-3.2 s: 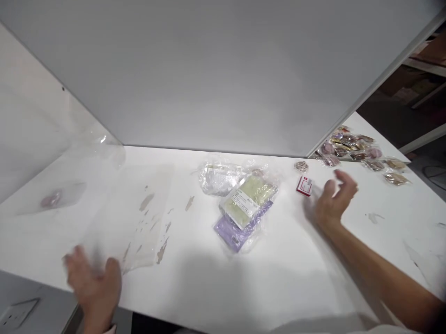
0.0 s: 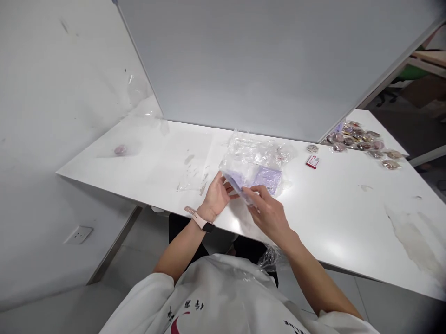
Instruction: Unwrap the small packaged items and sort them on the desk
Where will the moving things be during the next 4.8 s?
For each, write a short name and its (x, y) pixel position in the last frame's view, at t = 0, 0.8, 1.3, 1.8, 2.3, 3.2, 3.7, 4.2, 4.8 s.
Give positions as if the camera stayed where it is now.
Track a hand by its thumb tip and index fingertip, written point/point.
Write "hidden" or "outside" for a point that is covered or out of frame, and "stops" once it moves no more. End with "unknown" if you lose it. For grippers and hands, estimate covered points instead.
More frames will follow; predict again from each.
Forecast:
stack of green and purple packets: (236, 184) (232, 182) (230, 181) (233, 184) (234, 191) (259, 186) (390, 164) (349, 161) (349, 161)
clear plastic wrap: (251, 199) (264, 212) (279, 197) (274, 205) (274, 205) (270, 208) (278, 203) (274, 203) (263, 250)
right hand: (247, 202)/(241, 189) (264, 170)/(266, 167) (319, 175)/(325, 171) (245, 181)/(232, 173) (241, 190)/(223, 175) (262, 188)/(264, 193) (386, 140)/(397, 148) (351, 179)/(345, 184) (262, 232)/(255, 234)

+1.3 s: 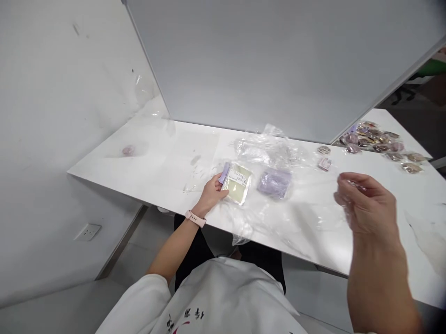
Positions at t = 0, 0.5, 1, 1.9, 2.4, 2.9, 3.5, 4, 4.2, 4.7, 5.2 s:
stack of green and purple packets: (236, 182) (240, 185) (240, 192) (268, 188) (412, 166) (365, 162) stops
clear plastic wrap: (289, 199) (285, 209) (285, 209) (280, 212) (289, 207) (286, 207) (276, 257) (222, 222) (189, 151) (191, 142) (196, 143)
left hand: (232, 191)/(226, 171) (234, 199)/(229, 175) (234, 198)/(228, 174) (225, 196)/(227, 175) (226, 196)/(230, 198) (225, 190)/(226, 192) (282, 246)/(288, 248) (217, 194)/(226, 202) (168, 151)/(176, 150) (175, 146)/(171, 137) (269, 179)/(273, 179)
right hand: (336, 178)/(342, 175) (254, 183)/(241, 174) (248, 192)/(230, 176) (272, 190)/(274, 196) (409, 140)/(422, 149) (369, 182)/(361, 188) (274, 238)/(265, 239) (246, 224)/(237, 211) (274, 199)/(270, 194) (282, 188)/(301, 179) (279, 190)/(282, 179)

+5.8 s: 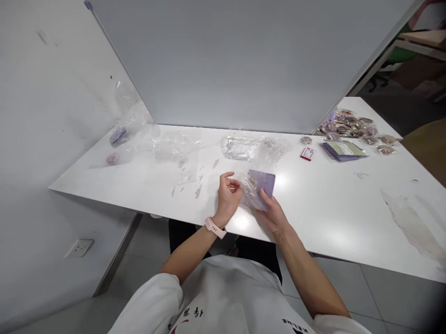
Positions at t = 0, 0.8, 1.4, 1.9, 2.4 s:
purple packets: (261, 187) (272, 186) (256, 194) (252, 193) (252, 193)
clear plastic wrap: (251, 190) (260, 199) (250, 210) (267, 209) (272, 208)
round gold badge in clear sleeve: (252, 181) (262, 179) (247, 190) (242, 193) (242, 193)
left hand: (242, 189)/(234, 175) (232, 199)/(237, 198) (242, 182)/(233, 185) (277, 203)/(289, 199) (220, 200)/(229, 198)
right hand: (261, 186)/(254, 183) (281, 179)/(269, 177) (260, 190)/(264, 180) (283, 202)/(282, 196) (286, 183)/(289, 178)

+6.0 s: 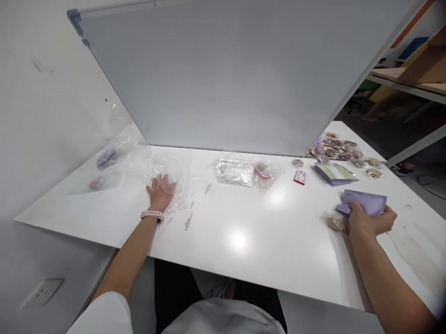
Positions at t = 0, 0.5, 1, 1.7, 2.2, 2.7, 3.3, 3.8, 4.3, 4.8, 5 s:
purple packets: (362, 203) (348, 166) (331, 159) stops
silver foil pouches: (235, 172) (235, 172) (235, 172) (232, 198) (246, 224) (240, 224) (228, 207) (232, 218) (228, 210) stops
clear plastic wrap: (235, 170) (235, 170) (235, 170) (230, 198) (246, 226) (243, 228) (235, 214) (252, 218) (239, 225) (230, 230) (232, 232)
left hand: (173, 184)/(165, 176) (172, 186)/(164, 177) (172, 186)/(165, 177) (145, 188)/(145, 174) (233, 215)/(231, 218) (227, 236)/(226, 219) (224, 217)/(225, 223) (226, 224)/(219, 231) (216, 212)/(214, 192) (217, 236)/(212, 250) (215, 227)/(218, 223)
right hand: (350, 203)/(378, 202) (348, 166)/(365, 164) (340, 150)/(346, 142) (245, 217)/(239, 220) (274, 254)/(275, 261) (247, 252)/(254, 226) (260, 214)/(259, 200) (272, 216)/(270, 214) (261, 227)/(255, 219) (241, 227)/(243, 213) (239, 226)/(242, 211)

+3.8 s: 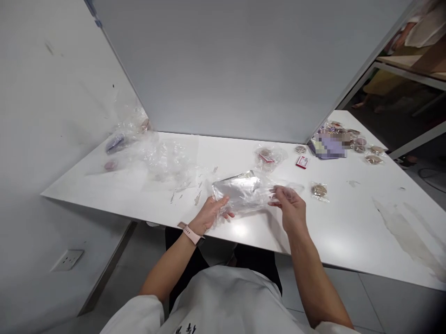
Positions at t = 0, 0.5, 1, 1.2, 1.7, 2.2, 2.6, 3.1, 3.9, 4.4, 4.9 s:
silver foil pouches: (238, 191) (234, 187) (235, 190) (236, 189) (230, 187) (232, 190) (242, 179) (257, 187) (250, 192) (255, 192) (250, 194)
clear plastic wrap: (256, 193) (243, 202) (235, 204) (237, 207) (235, 210) (237, 212) (244, 212) (253, 211) (251, 216) (254, 216) (249, 216)
left hand: (234, 195)/(227, 203) (223, 188)/(221, 172) (224, 208)/(220, 219) (223, 200)/(225, 198) (224, 197)/(216, 187) (227, 202)/(223, 187) (249, 190)/(246, 172) (247, 200)/(249, 201) (252, 215)/(253, 223) (247, 187)/(238, 179) (250, 188)/(243, 186)
right hand: (274, 189)/(272, 189) (265, 198)/(259, 192) (245, 201)/(247, 191) (245, 200)/(247, 189) (241, 199)/(239, 194) (245, 203)/(243, 200) (264, 192)/(248, 195) (265, 200)/(266, 198) (271, 207)/(271, 209) (276, 195)/(275, 198) (271, 197)/(272, 199)

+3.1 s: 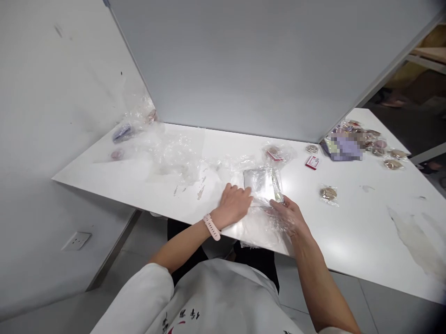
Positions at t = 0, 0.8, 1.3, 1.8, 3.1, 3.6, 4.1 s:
silver foil pouches: (263, 186) (255, 191) (259, 190) (255, 192) (299, 181) hidden hidden
clear plastic wrap: (256, 210) (254, 215) (257, 215) (252, 214) (235, 204) (239, 197) (224, 194)
left hand: (251, 198)/(253, 199) (255, 214)/(255, 222) (252, 185)/(242, 176) (254, 186)/(248, 183) (242, 213)/(241, 197) (226, 193)/(238, 189) (215, 191)/(219, 192)
right hand: (269, 199)/(270, 197) (276, 207)/(276, 208) (281, 195)/(281, 198) (277, 196)/(277, 199) (295, 187)/(291, 188) unknown

